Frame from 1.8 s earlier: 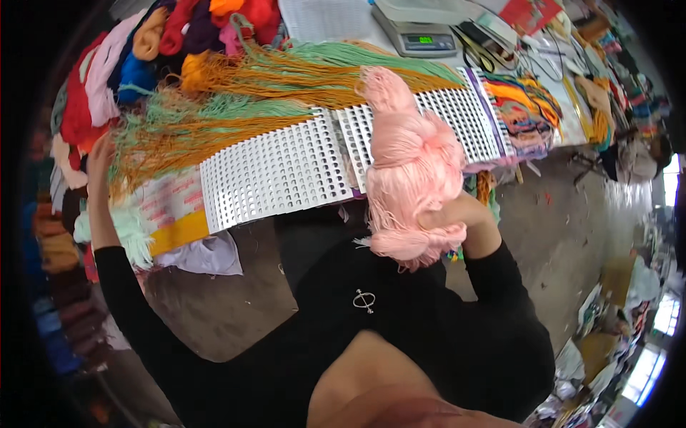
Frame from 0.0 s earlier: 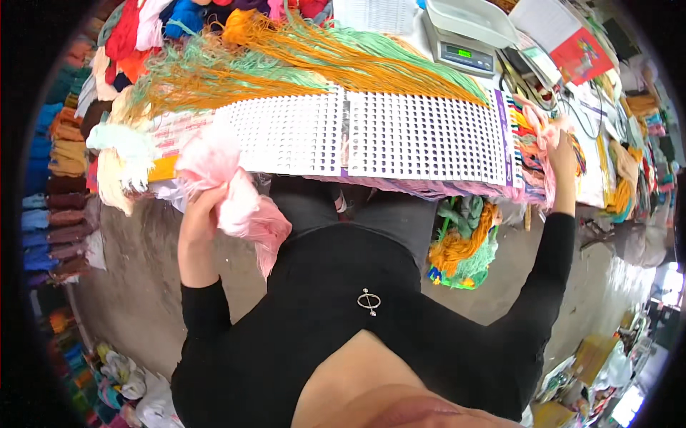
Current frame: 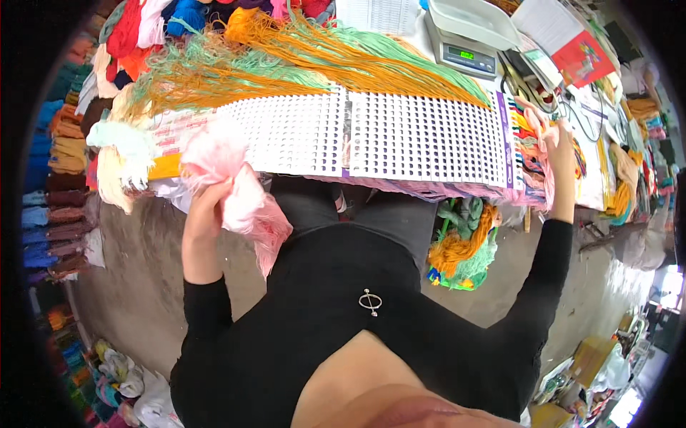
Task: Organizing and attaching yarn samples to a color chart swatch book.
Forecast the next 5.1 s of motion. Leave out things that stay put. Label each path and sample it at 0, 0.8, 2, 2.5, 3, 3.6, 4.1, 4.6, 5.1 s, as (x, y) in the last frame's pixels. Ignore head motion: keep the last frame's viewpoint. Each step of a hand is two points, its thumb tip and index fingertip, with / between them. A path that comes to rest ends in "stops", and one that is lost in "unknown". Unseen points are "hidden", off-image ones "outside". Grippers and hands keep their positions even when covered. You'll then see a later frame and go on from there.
large pink yarn skein: (234, 190) (258, 189) (241, 205) (147, 228) (157, 259) (236, 204) (228, 197) (229, 197) (233, 203)
small peach-pink yarn bunch: (547, 134) (534, 162) stops
pink yarn sample strands: hidden hidden hidden hidden hidden (248, 185) (256, 184) (256, 185) (271, 173)
left hand: (224, 186)/(230, 167) (241, 164)/(268, 158) (198, 207)/(205, 185) (103, 248)/(110, 249) (116, 237)/(134, 205) (225, 173)/(257, 164) (221, 172)/(244, 165) (220, 170)/(243, 161) (217, 172)/(251, 170)
right hand: (540, 134)/(548, 123) (272, 197)/(263, 157) (277, 197)/(245, 174) (277, 174)/(269, 169) (273, 180)/(266, 180) (263, 184)/(265, 191) (274, 173)/(275, 185) (274, 174)/(274, 184) (302, 139)/(294, 150)

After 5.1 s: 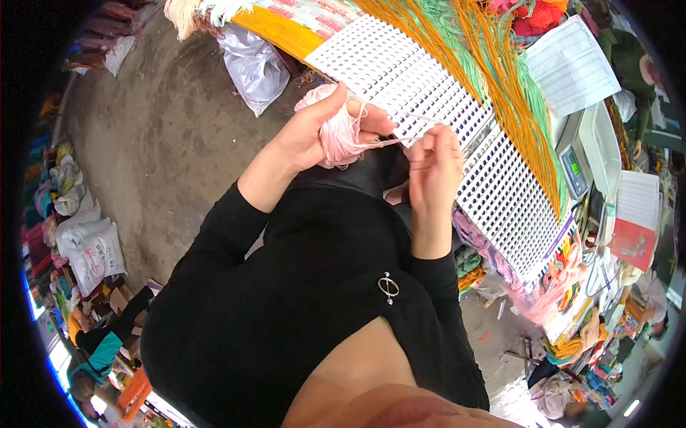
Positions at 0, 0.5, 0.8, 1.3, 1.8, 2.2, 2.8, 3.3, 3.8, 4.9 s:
large pink yarn skein: (334, 128) (336, 124) (331, 124) (323, 119) (318, 117) (315, 116) (315, 116) (280, 112) (208, 129) (297, 61)
pink yarn sample strands: (397, 134) (379, 122) (375, 119) (373, 114) (367, 112) (364, 111) (361, 113) (485, 116) (569, 182) (476, 117)
left hand: (344, 83)/(380, 114) (355, 94)/(379, 106) (352, 92)/(372, 104) (341, 84)/(358, 93) (334, 78)/(348, 85) (332, 77)/(345, 84) (331, 81)/(343, 91) (244, 81)/(237, 91) (159, 110)/(169, 99) (359, 22)/(358, 27)
right hand: (446, 129)/(431, 131) (387, 126)/(379, 136) (383, 124)/(374, 133) (385, 122)/(376, 129) (377, 120)/(372, 127) (374, 120)/(368, 125) (371, 120)/(366, 125) (616, 151)/(600, 133) (675, 238)/(675, 230) (377, 21)/(377, 30)

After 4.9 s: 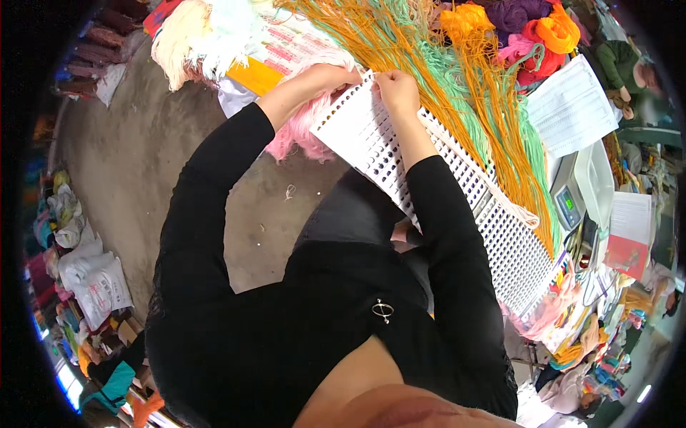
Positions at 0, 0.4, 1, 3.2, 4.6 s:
large pink yarn skein: (300, 126) (297, 125) (301, 110) outside (329, 38)
pink yarn sample strands: (477, 177) (478, 178) (470, 173) outside outside
left hand: (362, 80)/(361, 86) (367, 72)/(370, 78) (350, 60)/(349, 71) unknown
right hand: (378, 75)/(379, 85) (375, 74)/(377, 84) (369, 78)/(373, 84) (398, 53)/(394, 59) (444, 89)/(424, 106)

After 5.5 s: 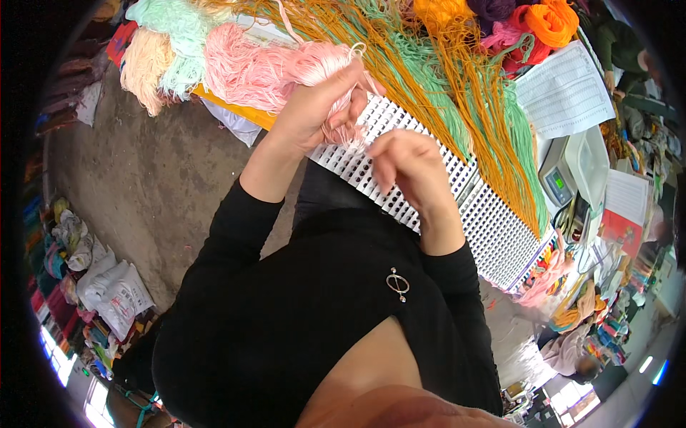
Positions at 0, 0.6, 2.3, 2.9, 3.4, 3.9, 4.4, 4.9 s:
large pink yarn skein: (281, 73) (284, 78) (210, 41) (247, 61) (252, 61) (247, 60) (256, 62) (228, 45)
pink yarn sample strands: (370, 91) (380, 103) (526, 231) (458, 174) (457, 177) (456, 178) (351, 81) (299, 37)
left hand: (353, 63)/(382, 86) (363, 79)/(395, 92) (171, 1)/(182, 6) (346, 87)/(345, 90) (350, 80)/(351, 83) (340, 72)/(335, 83) (347, 86)/(348, 90) outside
right hand: (402, 131)/(379, 145) (381, 113)/(376, 113) (589, 256)/(589, 248) (363, 80)/(360, 89) (361, 83)/(363, 88) (353, 85)/(362, 86) (357, 82)/(356, 87) (351, 88)/(353, 91)

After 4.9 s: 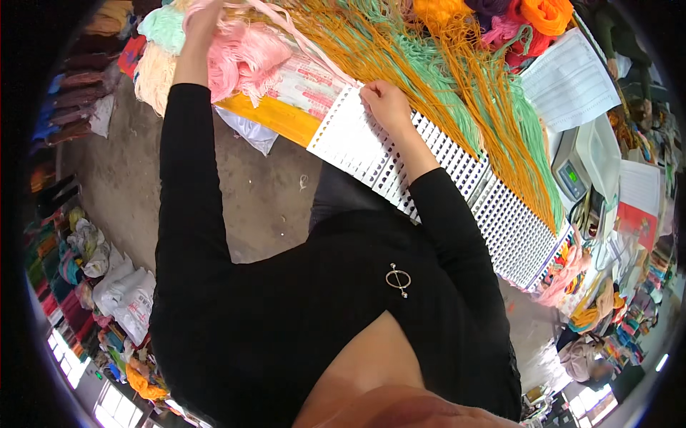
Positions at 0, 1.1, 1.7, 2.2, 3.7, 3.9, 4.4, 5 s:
large pink yarn skein: (238, 56) (275, 68) (276, 69) (275, 69) (283, 70) (280, 70) (280, 69) (214, 61)
pink yarn sample strands: (305, 45) (273, 19) stops
pink yarn sample strands: hidden (363, 79) (367, 79) (369, 83) (375, 74) (373, 74) (387, 88) (532, 234)
left hand: (211, 4)/(218, 2) (347, 46)/(372, 46) (343, 41)/(371, 45) (347, 45)/(374, 63) (356, 53)/(384, 59) (349, 49)/(377, 51) (311, 39)/(327, 52) (107, 37)/(113, 27)
right hand: (361, 92)/(362, 95) (392, 87)/(383, 96) (400, 91)/(389, 100) (393, 99)/(378, 107) (391, 83)/(384, 86) (395, 87)/(387, 92) (440, 101)/(438, 98) (611, 289)/(612, 281)

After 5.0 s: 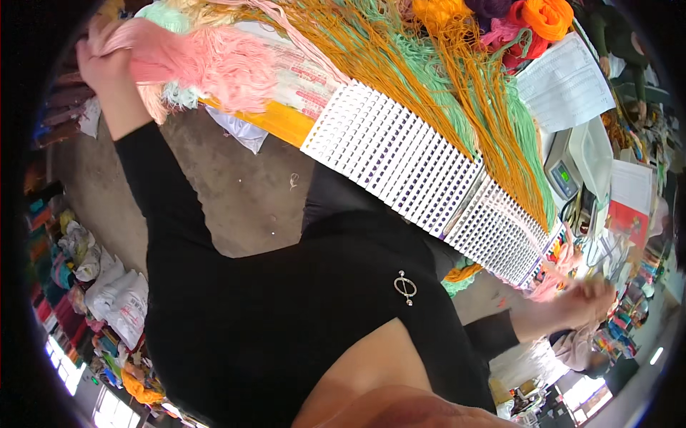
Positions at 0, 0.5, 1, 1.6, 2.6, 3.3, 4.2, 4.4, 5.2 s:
large pink yarn skein: (204, 59) (255, 69) (259, 67) (256, 57) (266, 59) (279, 62) stops
pink yarn sample strands: (525, 233) (474, 197) (472, 193) (341, 57) outside stops
right hand: (603, 285)/(604, 278) (369, 91)/(367, 98) (365, 90)/(371, 91) (368, 91)/(368, 97) (361, 90)/(359, 92) (395, 89)/(386, 93) unknown

